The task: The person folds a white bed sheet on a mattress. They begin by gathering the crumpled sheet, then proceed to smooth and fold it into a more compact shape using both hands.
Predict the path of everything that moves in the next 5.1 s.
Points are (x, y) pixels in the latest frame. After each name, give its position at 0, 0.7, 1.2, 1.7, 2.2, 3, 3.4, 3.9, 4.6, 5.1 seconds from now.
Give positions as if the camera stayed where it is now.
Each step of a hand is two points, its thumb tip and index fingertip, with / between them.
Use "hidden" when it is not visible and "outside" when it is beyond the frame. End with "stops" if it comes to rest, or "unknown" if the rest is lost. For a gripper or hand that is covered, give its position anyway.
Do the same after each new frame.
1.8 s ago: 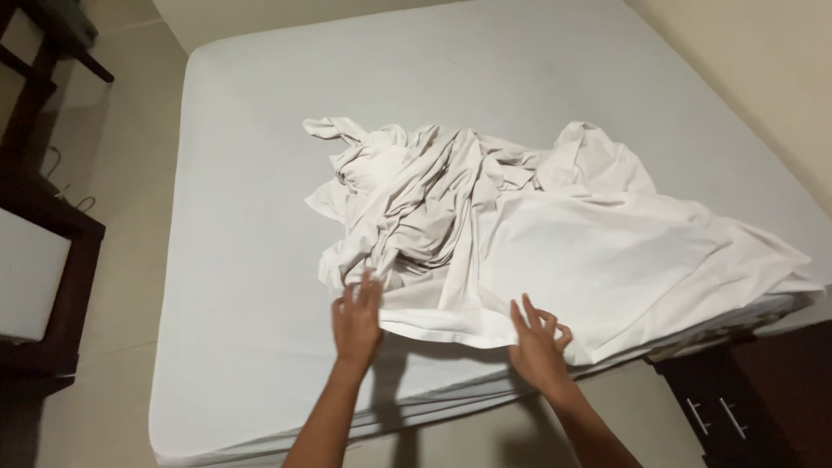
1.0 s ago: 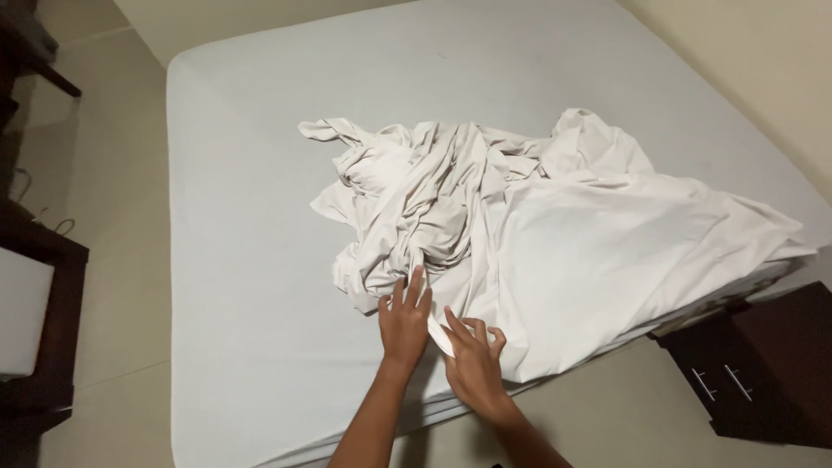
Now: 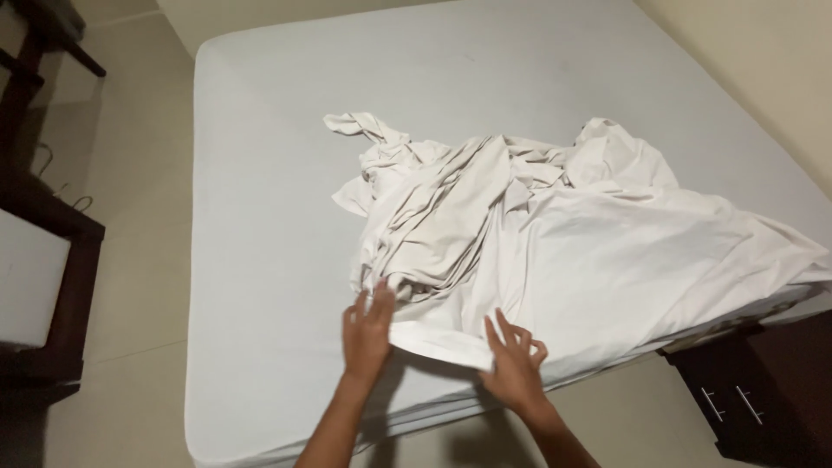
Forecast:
white bed sheet: (517, 242) (514, 245) (516, 247) (514, 248) (512, 243) (499, 222) (494, 224) (477, 217) (491, 228) (472, 244)
left hand: (377, 314)/(387, 290) (390, 299)/(394, 268) (349, 322)/(346, 285) (395, 327)/(397, 294) (369, 304)/(371, 272) (345, 310)/(349, 279) (341, 350)/(356, 311) (358, 320)/(336, 302) (301, 325)/(294, 321) (326, 322)/(301, 314)
right hand: (482, 378)/(488, 316) (453, 361)/(441, 317) (484, 357)/(468, 314) (412, 373)/(425, 311) (431, 365)/(415, 322) (410, 340)/(417, 293) (394, 338)/(400, 299) (379, 311)/(367, 270) (417, 238)/(396, 220) (360, 307)/(334, 266)

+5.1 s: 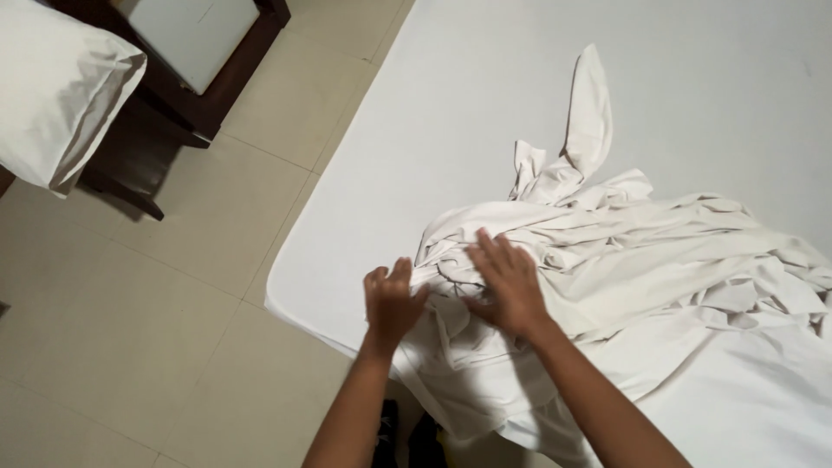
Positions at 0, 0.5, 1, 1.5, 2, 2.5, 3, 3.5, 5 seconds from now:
white bed sheet: (643, 325) (633, 319) (623, 314) (615, 301) (614, 305) (615, 316) (614, 314) (614, 311) (603, 282)
left hand: (424, 286)/(406, 262) (399, 269)/(404, 274) (368, 265)/(367, 260) (425, 254)/(406, 240) (397, 268)/(397, 264) (354, 287)/(349, 279) (416, 272)/(400, 248) (390, 270)/(391, 269) (234, 232)/(240, 197)
right hand: (468, 300)/(470, 245) (506, 273)/(489, 247) (543, 257)/(538, 230) (456, 242)/(445, 204) (489, 233)/(480, 208) (525, 233)/(530, 239) (470, 259)/(485, 206) (488, 242)/(477, 211) (471, 252)/(494, 209)

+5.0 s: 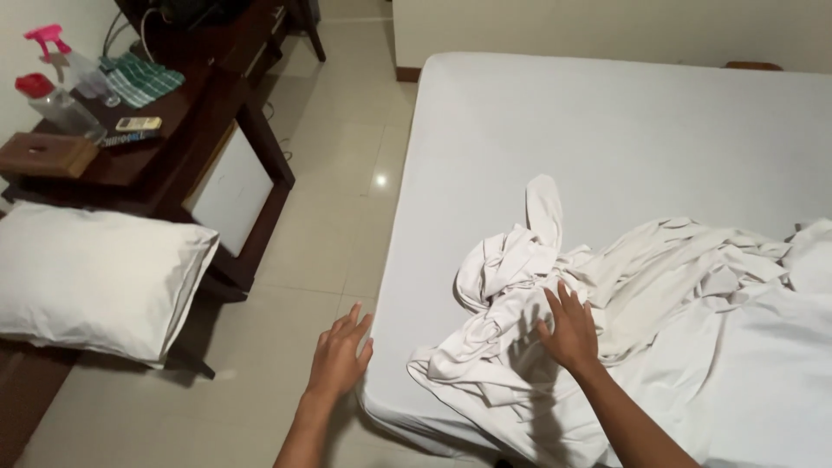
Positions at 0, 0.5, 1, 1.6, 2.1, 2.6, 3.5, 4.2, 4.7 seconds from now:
white bed sheet: (650, 331) (650, 331) (650, 331) (650, 331) (650, 331) (650, 331) (665, 387) (651, 359) (647, 367)
left hand: (369, 342)/(369, 314) (382, 280)/(390, 256) (388, 248)/(400, 229) (378, 212)/(396, 199) (391, 206)/(411, 196) (453, 248)/(476, 240) (517, 335)/(544, 335) (518, 284)/(548, 272) (507, 358)/(554, 339)
right hand: (540, 324)/(547, 288) (535, 314)/(550, 285) (527, 314)/(549, 290) (491, 323)/(524, 310) (482, 327)/(516, 321) (496, 344)/(532, 336) (515, 395)/(538, 386) (518, 378)/(554, 385) (501, 361)/(543, 369)

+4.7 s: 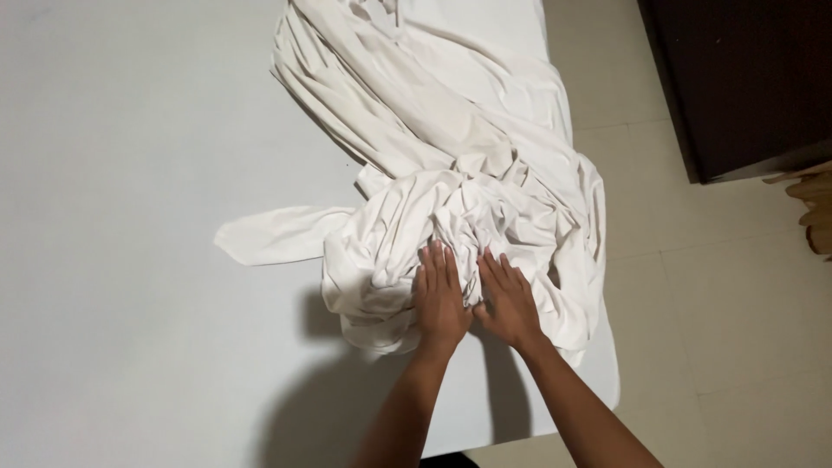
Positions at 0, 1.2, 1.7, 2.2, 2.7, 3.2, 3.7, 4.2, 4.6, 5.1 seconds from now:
white bed sheet: (468, 143) (432, 166) (423, 179) (417, 160) (458, 163) (456, 166) (454, 169) (460, 163) (454, 167) (445, 165)
left hand: (478, 303)/(446, 247) (324, 336)/(331, 292) (364, 376)/(379, 337) (378, 390)/(376, 332) (341, 333)/(346, 287) (353, 342)/(362, 294) (390, 348)/(409, 309) (326, 321)/(329, 269) (287, 326)/(298, 277) (284, 325)/(295, 276)
right hand: (479, 308)/(480, 257) (474, 327)/(472, 301) (419, 365)/(422, 300) (426, 369)/(397, 318) (441, 393)/(422, 332) (457, 385)/(466, 331) (439, 400)/(431, 346) (500, 394)/(488, 334) (484, 373)/(473, 320) (425, 369)/(420, 294)

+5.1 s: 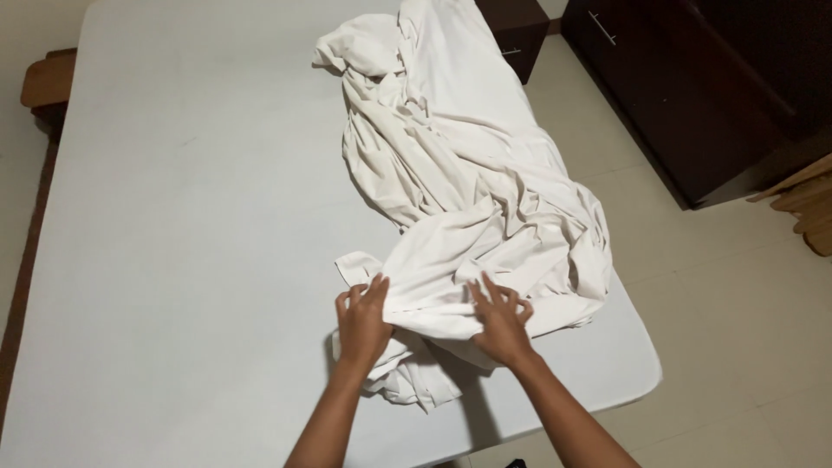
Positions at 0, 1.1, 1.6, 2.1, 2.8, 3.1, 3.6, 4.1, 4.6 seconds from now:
white bed sheet: (474, 185) (475, 190) (479, 197) (468, 206) (452, 217) (439, 204) (453, 190) (462, 184) (474, 188)
left hand: (378, 318)/(383, 280) (357, 302)/(363, 268) (346, 313)/(327, 273) (354, 360)/(345, 306) (345, 377)/(344, 340) (323, 362)/(324, 330) (336, 325)/(341, 298) (367, 293)/(359, 273) (402, 320)/(399, 305)
right hand: (484, 339)/(470, 283) (482, 331)/(465, 286) (475, 333)/(462, 287) (473, 360)/(460, 311) (434, 374)/(394, 334) (426, 363)/(392, 330) (440, 329)/(431, 294) (440, 302)/(439, 272) (424, 313)/(430, 277)

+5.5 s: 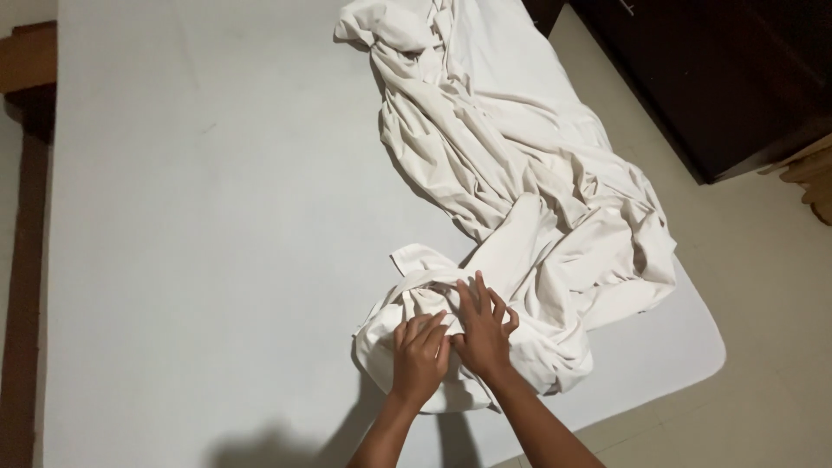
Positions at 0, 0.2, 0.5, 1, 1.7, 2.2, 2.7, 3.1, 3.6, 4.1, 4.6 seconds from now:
white bed sheet: (520, 179) (515, 175) (516, 176) (515, 201) (513, 214) (501, 213) (504, 217) (499, 227) (496, 216) (507, 229) (527, 254)
left hand: (446, 339)/(446, 327) (443, 361)/(445, 348) (437, 378)/(439, 367) (416, 399)/(419, 372) (378, 426)/(393, 397) (377, 443)/(395, 411) (383, 463)/(397, 433) (384, 464)/(358, 399) (363, 440)/(379, 412) (372, 432)/(379, 408) outside/(425, 462)
right hand: (459, 340)/(461, 284) (464, 354)/(465, 288) (468, 370)/(463, 306) (481, 445)/(461, 372) outside/(430, 384) outside/(423, 368) (411, 427)/(391, 417) (397, 424)/(368, 406) (418, 444)/(394, 408) outside/(480, 436) outside/(432, 455)

